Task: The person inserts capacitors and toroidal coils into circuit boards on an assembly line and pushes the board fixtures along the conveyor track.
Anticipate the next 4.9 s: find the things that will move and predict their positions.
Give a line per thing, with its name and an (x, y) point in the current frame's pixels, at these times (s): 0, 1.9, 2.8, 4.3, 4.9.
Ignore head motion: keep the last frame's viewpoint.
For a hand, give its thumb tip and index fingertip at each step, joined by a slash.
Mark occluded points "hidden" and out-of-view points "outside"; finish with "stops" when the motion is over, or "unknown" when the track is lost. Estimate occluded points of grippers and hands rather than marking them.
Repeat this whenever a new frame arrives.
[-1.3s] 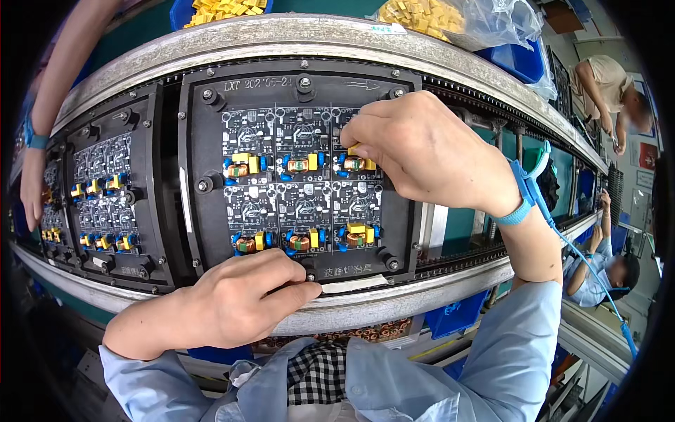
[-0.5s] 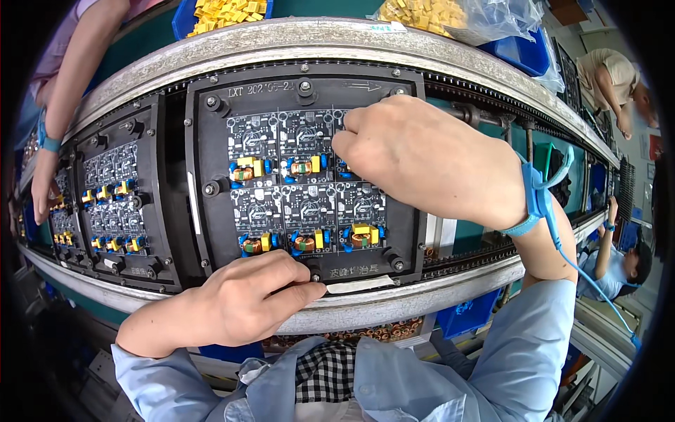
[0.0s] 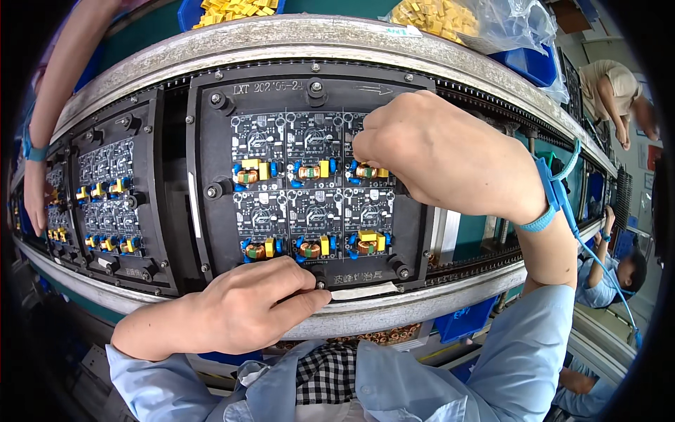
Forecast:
left hand: (308, 305)/(316, 295) (333, 298)/(342, 291) (319, 307)/(323, 299) (311, 303)/(322, 294) (292, 146)/(307, 139)
right hand: (399, 162)/(394, 155) (426, 159)/(422, 156) (413, 159)/(412, 150) (400, 157)/(392, 150) (426, 173)/(410, 162)

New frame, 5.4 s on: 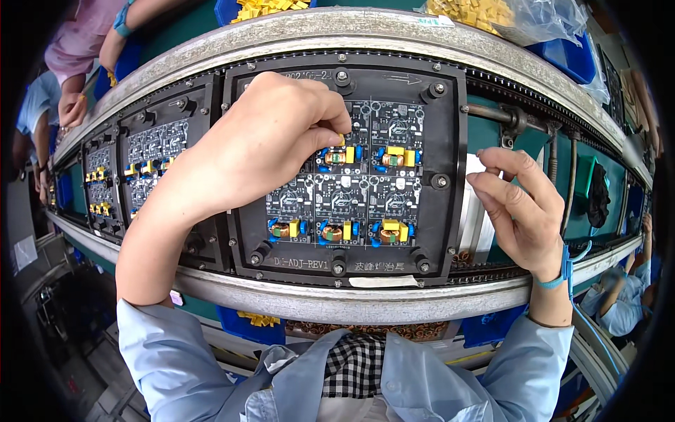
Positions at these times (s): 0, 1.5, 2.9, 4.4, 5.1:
small yellow box capacitor: (341, 139) hidden hidden (375, 226) (394, 370)
left hand: (322, 136)/(332, 130) (309, 142)/(317, 136) (311, 139)/(311, 136) (364, 233)/(376, 219) (384, 374)/(390, 360)
right hand: (479, 195)/(472, 178) (460, 217)/(451, 204) (452, 233)/(449, 221) (444, 246)/(444, 238) (410, 371)/(395, 366)

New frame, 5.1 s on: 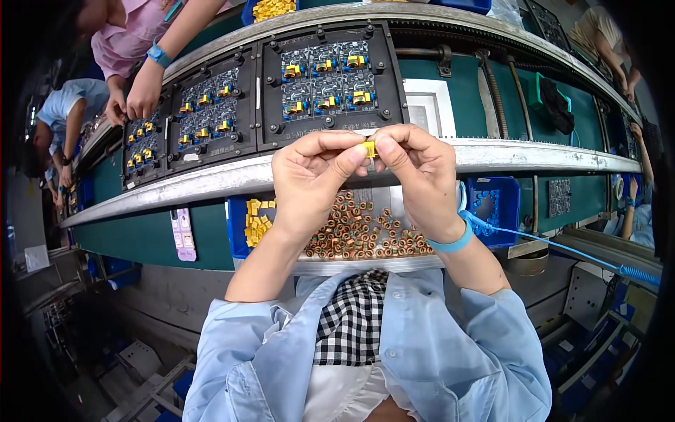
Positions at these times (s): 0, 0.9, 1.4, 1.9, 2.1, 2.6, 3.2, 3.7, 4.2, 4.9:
small yellow box capacitor: (368, 149) (322, 62) (322, 62) hidden hidden hidden hidden (313, 69) (315, 61) (315, 61)
left hand: (362, 157)/(361, 137) (310, 60)/(317, 57) (310, 63)/(315, 60) (311, 64)/(313, 62) (310, 66)/(314, 64) (308, 66)/(311, 65) (309, 67)/(313, 66) (304, 68)/(315, 63) (257, 223)/(256, 219) (261, 216)/(259, 213)
right hand: (380, 143)/(367, 143) (398, 140)/(395, 130) (398, 146)/(395, 135) unknown

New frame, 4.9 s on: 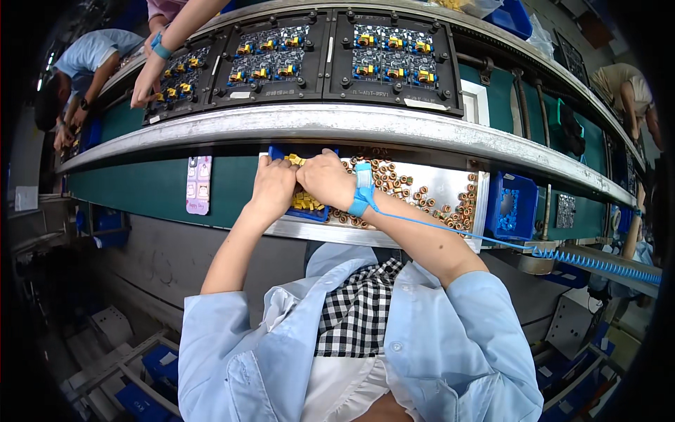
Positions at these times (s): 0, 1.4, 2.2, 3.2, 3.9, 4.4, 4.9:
small yellow box capacitor: hidden (401, 64) (391, 73) stops
small yellow box capacitor: hidden hidden (310, 187) (346, 57) (363, 69) (363, 68) hidden
left hand: (294, 180)/(292, 177) (308, 189)/(309, 187) (306, 201)/(309, 189) (336, 72)/(340, 65) (350, 74)/(356, 71) (350, 73)/(357, 71) (346, 73)/(351, 73)
right hand: (306, 177)/(309, 179) (408, 66)/(402, 64) (406, 76)/(402, 74) (405, 78)/(398, 73) (455, 73)/(451, 62) (453, 76)/(449, 64) unknown

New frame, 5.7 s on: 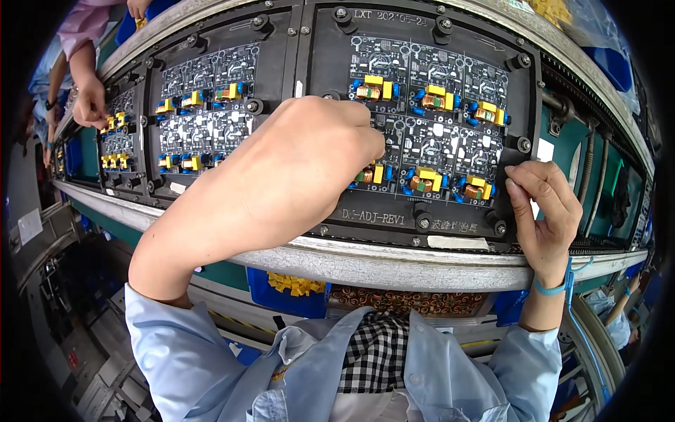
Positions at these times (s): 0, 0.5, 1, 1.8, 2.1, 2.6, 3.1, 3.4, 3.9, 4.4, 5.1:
small yellow box capacitor: hidden hidden hidden hidden hidden hidden hidden hidden hidden (297, 225) (490, 52)
left hand: (347, 163)/(356, 155) (349, 174)/(358, 165) (361, 177)/(357, 168) (348, 154)/(358, 145) (403, 364)/(417, 365) (318, 377)/(320, 377) unknown
right hand: (509, 188)/(507, 174) (509, 189)/(509, 177) (510, 189)/(507, 177) (505, 169)/(501, 160) (508, 181)/(510, 177) (306, 263)/(309, 258) (311, 244)/(317, 242) (309, 237)/(316, 236) (297, 239)/(299, 237) (308, 276)/(306, 271) (506, 71)/(502, 65)

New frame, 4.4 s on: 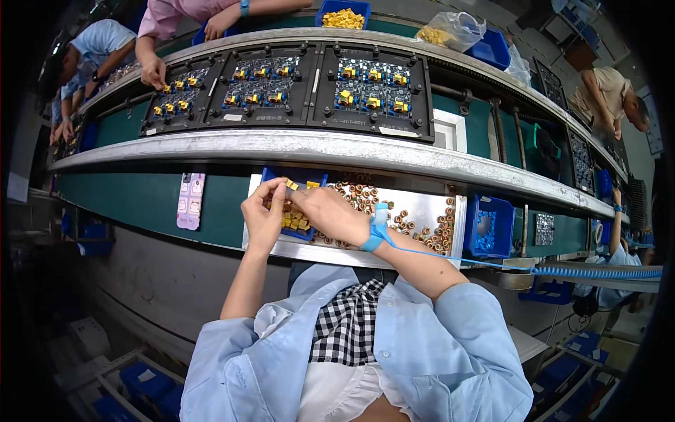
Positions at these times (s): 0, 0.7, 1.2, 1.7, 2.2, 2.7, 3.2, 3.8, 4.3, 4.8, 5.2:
small yellow box capacitor: (292, 186) (406, 70) (395, 89) stops
small yellow box capacitor: hidden hidden hidden hidden (284, 192) (343, 71) (351, 84) (352, 85) hidden hidden hidden
left hand: (284, 190)/(285, 182) (305, 215)/(303, 208) (294, 219)/(295, 217) (292, 215)/(293, 213) (281, 197)/(286, 185) (342, 68)/(346, 69) (345, 81)/(349, 79) (348, 85)/(353, 79) (350, 84)/(357, 74) (348, 85)/(348, 85) (345, 82)/(348, 83)
right hand: (301, 206)/(299, 205) (406, 65)/(404, 64) (396, 77)/(397, 77) (396, 76)/(397, 76) (388, 77)/(390, 73) (283, 212)/(285, 212) (296, 213)/(298, 214) (307, 206)/(304, 202) (329, 200)/(327, 197) (348, 186)/(346, 183) (369, 173)/(363, 168)

